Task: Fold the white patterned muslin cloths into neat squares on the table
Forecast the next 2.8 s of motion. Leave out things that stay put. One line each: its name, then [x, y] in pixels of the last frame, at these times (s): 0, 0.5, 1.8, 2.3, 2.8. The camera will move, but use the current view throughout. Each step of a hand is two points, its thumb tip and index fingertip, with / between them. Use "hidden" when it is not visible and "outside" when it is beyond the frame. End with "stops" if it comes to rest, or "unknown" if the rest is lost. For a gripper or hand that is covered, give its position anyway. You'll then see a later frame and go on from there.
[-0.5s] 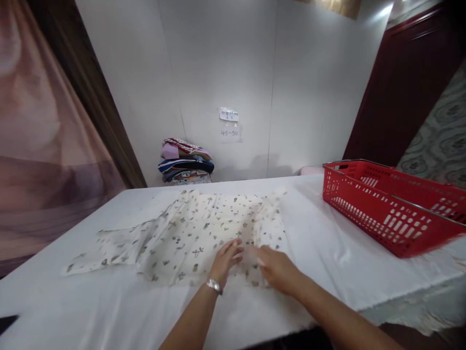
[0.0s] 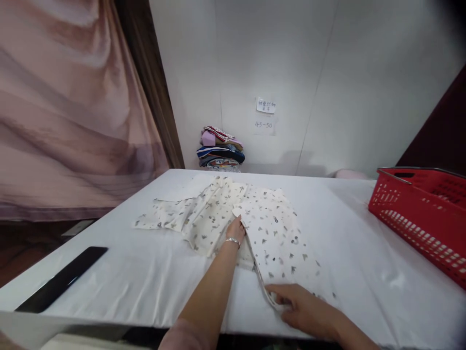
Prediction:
right hand: [288, 318]/[265, 292] [249, 219]/[248, 215] [263, 208]/[261, 210] [259, 210]/[261, 213] [257, 212]/[255, 211]

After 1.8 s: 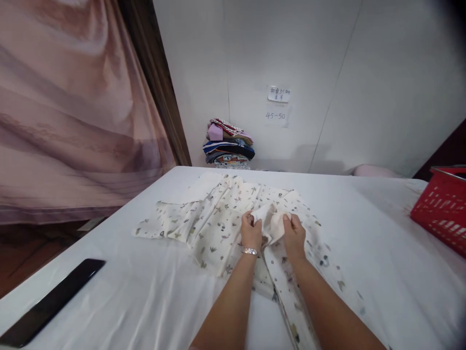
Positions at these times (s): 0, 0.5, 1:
left hand: [259, 220]/[252, 212] [269, 221]/[270, 219] [272, 223]/[275, 221]

